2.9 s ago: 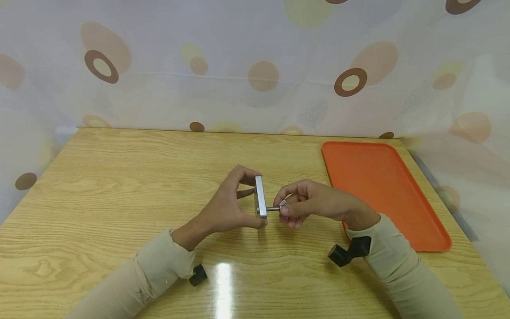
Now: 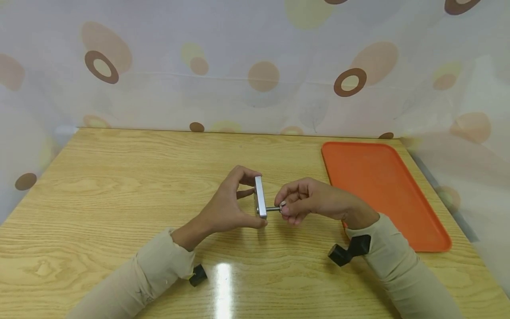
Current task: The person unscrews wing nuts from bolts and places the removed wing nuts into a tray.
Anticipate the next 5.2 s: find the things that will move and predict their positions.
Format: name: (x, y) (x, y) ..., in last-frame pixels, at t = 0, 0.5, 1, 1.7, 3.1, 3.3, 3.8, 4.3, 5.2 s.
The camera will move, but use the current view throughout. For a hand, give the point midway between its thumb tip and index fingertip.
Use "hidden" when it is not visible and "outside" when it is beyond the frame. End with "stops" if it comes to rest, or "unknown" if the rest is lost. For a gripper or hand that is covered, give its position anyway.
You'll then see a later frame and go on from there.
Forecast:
right hand: (285, 208) (285, 204) (284, 206) (286, 200) (285, 209) (284, 200) (288, 204) (285, 205) (285, 196)

